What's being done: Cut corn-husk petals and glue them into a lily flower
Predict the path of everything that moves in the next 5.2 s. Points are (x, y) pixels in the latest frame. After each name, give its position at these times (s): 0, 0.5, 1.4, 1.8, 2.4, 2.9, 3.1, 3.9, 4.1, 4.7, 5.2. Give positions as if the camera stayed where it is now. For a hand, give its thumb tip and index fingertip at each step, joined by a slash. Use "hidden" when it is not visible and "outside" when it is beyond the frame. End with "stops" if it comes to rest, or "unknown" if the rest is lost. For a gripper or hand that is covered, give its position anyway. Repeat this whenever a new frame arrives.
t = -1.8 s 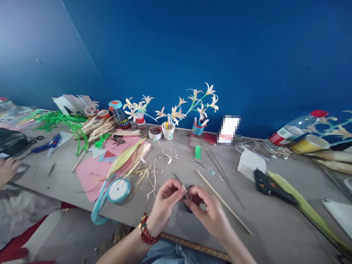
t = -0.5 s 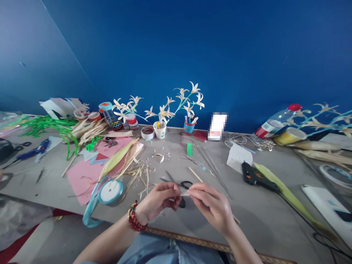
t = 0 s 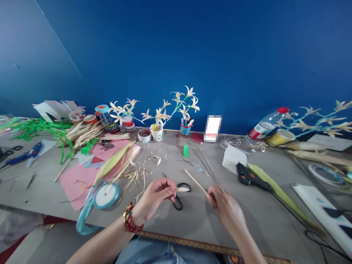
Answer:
pale corn-husk petal: (182, 190) (187, 191) (181, 204) (181, 191) (177, 202) (180, 195) (177, 191) (177, 206) (174, 193) (177, 204) (179, 195)
wooden stick: (207, 193) (181, 189) (186, 203) (177, 189) (175, 202) (175, 196) (174, 198) (177, 206) (212, 205) (177, 206) (175, 198)
left hand: (176, 187)/(175, 193) (180, 190)/(180, 194) (173, 196)/(174, 200) (172, 193)/(172, 196) (174, 202)/(174, 205) (169, 195)/(170, 197) (169, 196)/(170, 199) (172, 204)/(173, 205) (166, 193)/(166, 197) (172, 204)/(173, 206) (168, 197)/(169, 198)
right hand: (210, 194)/(211, 198) (185, 195)/(183, 200) (197, 213)/(195, 223) (180, 197)/(177, 203) (179, 203)/(181, 228) (176, 198)/(178, 213) (176, 197)/(181, 218) (183, 208)/(193, 235) (203, 202)/(204, 228) (180, 204)/(190, 230) (172, 201)/(181, 218)

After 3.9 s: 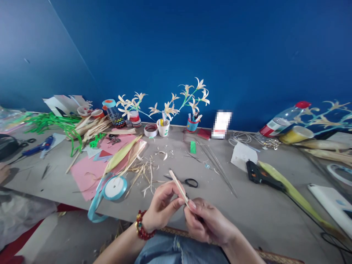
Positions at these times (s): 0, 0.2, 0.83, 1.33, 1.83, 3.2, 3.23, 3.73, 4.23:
pale corn-husk petal: (186, 200) (183, 187) (186, 199) (188, 189) (180, 185) (188, 173) stops
wooden stick: (186, 200) (224, 201) (187, 200) (184, 192) (238, 223) (207, 178) stops
left hand: (181, 198)/(183, 199) (175, 187)/(175, 191) (182, 199)/(182, 200) (177, 191)/(178, 193) (174, 186)/(173, 189) (187, 174)/(184, 177) stops
right hand: (193, 202)/(203, 230) (215, 197)/(214, 224) (190, 198)/(199, 225) (182, 195)/(190, 212) (222, 191)/(222, 228) (192, 176)/(192, 179) stops

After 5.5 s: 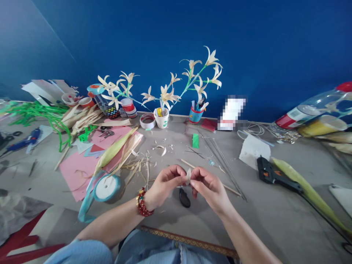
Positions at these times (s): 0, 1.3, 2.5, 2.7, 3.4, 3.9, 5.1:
right hand: (191, 180)/(194, 184) (194, 176)/(194, 179) (190, 182)/(190, 184) (190, 182)/(192, 184) (190, 181)/(192, 184) (189, 179)/(191, 183) (196, 169)/(197, 174)

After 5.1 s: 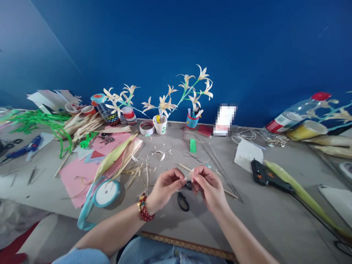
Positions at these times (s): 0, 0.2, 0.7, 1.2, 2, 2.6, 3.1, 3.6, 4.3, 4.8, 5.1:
pale corn-husk petal: (189, 177) (187, 173) (189, 174) (192, 177) (189, 185) (190, 196) (192, 190) (190, 178) (194, 168) (173, 158) (180, 159)
wooden stick: (208, 181) (208, 181) (208, 176) (187, 180) (187, 188) (191, 196) (227, 194) (205, 176) (202, 173) stops
left hand: (186, 180)/(182, 182) (184, 179)/(181, 180) (184, 178)/(182, 180) (185, 183)/(184, 184) (188, 192)/(186, 192) (189, 198)/(187, 197) (188, 190)/(184, 190) (185, 182)/(180, 182) (190, 180)/(186, 175) (133, 152)/(132, 155) (132, 155)/(132, 158)
right hand: (193, 171)/(194, 177) (205, 168)/(202, 169) (208, 176)/(208, 180) (188, 181)/(190, 195) (189, 188)/(195, 210) (194, 196)/(203, 219) (216, 185)/(216, 215) (204, 175)/(201, 174) (193, 169)/(194, 173) (174, 160)/(175, 162) (181, 161)/(183, 165)

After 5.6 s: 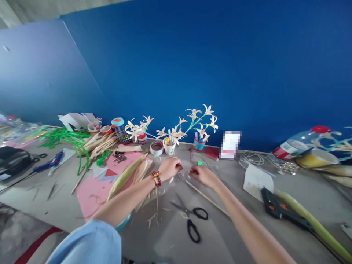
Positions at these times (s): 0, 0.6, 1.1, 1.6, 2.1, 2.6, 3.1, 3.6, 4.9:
wooden stick: (208, 199) (208, 199) (208, 199) (208, 199) (208, 199) (223, 211) (226, 214) (237, 220) (237, 220)
black-handled scissors: (191, 216) (191, 216) (191, 216) (191, 216) (191, 216) (190, 217) (169, 202) (170, 194) (167, 194)
curled corn-husk petal: (172, 179) (172, 179) (168, 172) (189, 172) (190, 170) stops
left hand: (180, 167)/(180, 169) (172, 165)/(173, 166) (168, 171)/(170, 172) (190, 165)/(189, 164) (183, 165)/(184, 166) (184, 218)/(186, 210) (164, 196)/(168, 198) (177, 204)/(178, 206) (118, 177)/(119, 175)
right hand: (190, 173)/(191, 176) (188, 175)/(185, 175) (182, 177)/(179, 178) unknown

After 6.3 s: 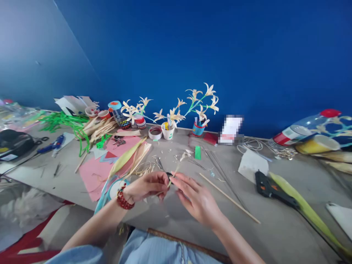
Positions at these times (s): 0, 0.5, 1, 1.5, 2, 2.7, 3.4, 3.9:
thin corn-husk strip: (173, 176) (185, 189) (185, 188) (182, 187) (179, 187) (179, 187) stops
left hand: (167, 187)/(166, 185) (179, 187)/(183, 182) (178, 183)/(182, 183) (174, 182)/(177, 184) (169, 179)/(163, 193) (168, 184)/(176, 181) (168, 187)/(178, 187) (175, 186)/(181, 187)
right hand: (182, 191)/(172, 182) (192, 191)/(189, 194) (192, 191)/(190, 196) (190, 192)/(189, 197) (188, 190)/(189, 196) (187, 189)/(189, 196) (187, 189)/(188, 196) (186, 191)/(187, 199)

